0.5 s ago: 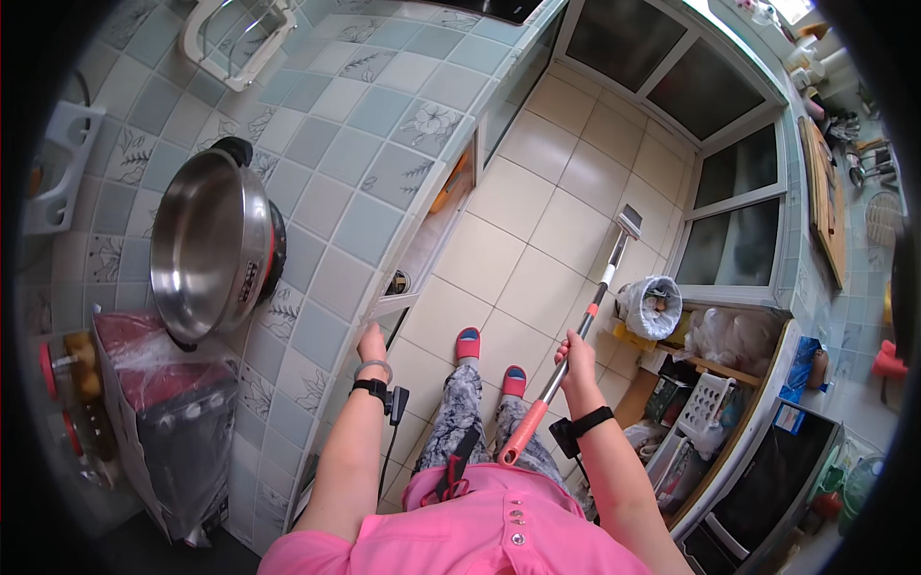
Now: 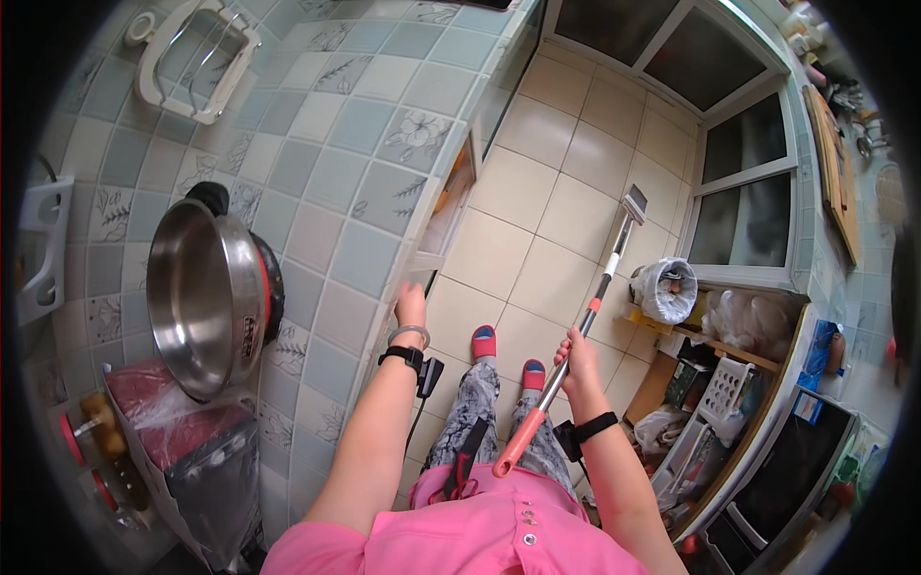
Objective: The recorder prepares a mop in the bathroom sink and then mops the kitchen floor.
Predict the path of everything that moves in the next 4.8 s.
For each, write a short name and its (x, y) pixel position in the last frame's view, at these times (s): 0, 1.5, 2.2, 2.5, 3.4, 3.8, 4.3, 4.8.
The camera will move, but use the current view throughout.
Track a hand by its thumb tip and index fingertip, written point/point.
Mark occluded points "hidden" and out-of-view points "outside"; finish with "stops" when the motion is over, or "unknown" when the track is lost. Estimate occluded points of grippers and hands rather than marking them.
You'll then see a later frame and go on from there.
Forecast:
flat mop with pink and steel handle: (590, 313) (781, 291) (814, 237) (748, 205) (745, 108) (705, 110) (651, 110) (695, 213)
white-framed frosted glass sliding cabinet door: (386, 367) (427, 281) stops
left hand: (419, 287)/(404, 278) (568, 407)/(572, 376) (542, 382)/(533, 356) (531, 384)/(520, 354) outside unknown
right hand: (574, 327)/(570, 339) (585, 281)/(569, 292) (632, 242)/(621, 252) (651, 208)/(639, 221) (640, 151)/(635, 152) (653, 125)/(646, 123) (647, 121)/(638, 115) (657, 219)/(650, 211)

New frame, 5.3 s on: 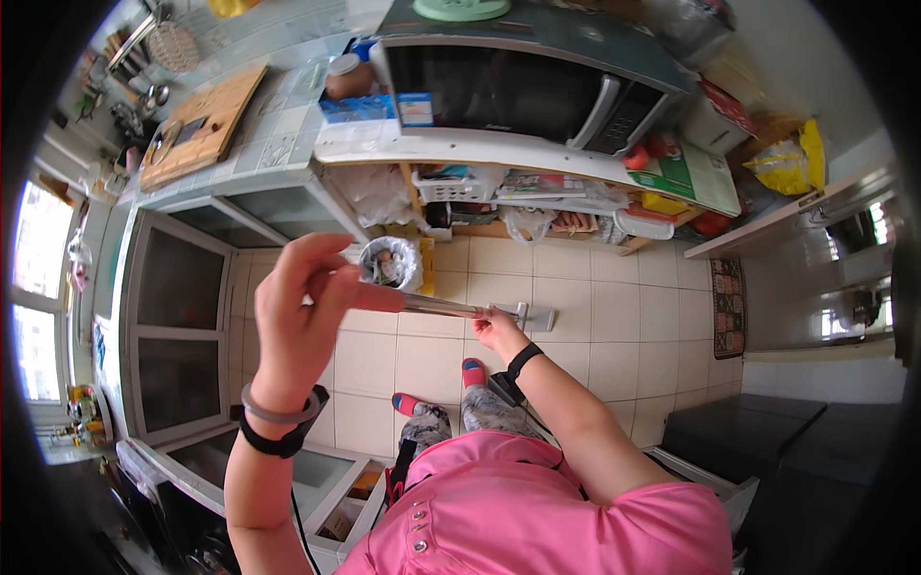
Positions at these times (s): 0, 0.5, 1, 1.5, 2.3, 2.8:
flat mop with pink and steel handle: (449, 309) (626, 270) (619, 212) (601, 217) (602, 223) hidden
left hand: (342, 272)/(337, 249) (506, 268)/(510, 213) (329, 351)/(322, 335) (320, 379)/(310, 364) (276, 435)/(274, 433) (207, 413)/(209, 413)
right hand: (486, 305)/(483, 308) (590, 285)/(590, 285) (617, 246)/(596, 246) (618, 246)/(599, 256) (414, 294)/(417, 296) (329, 272)/(339, 281)

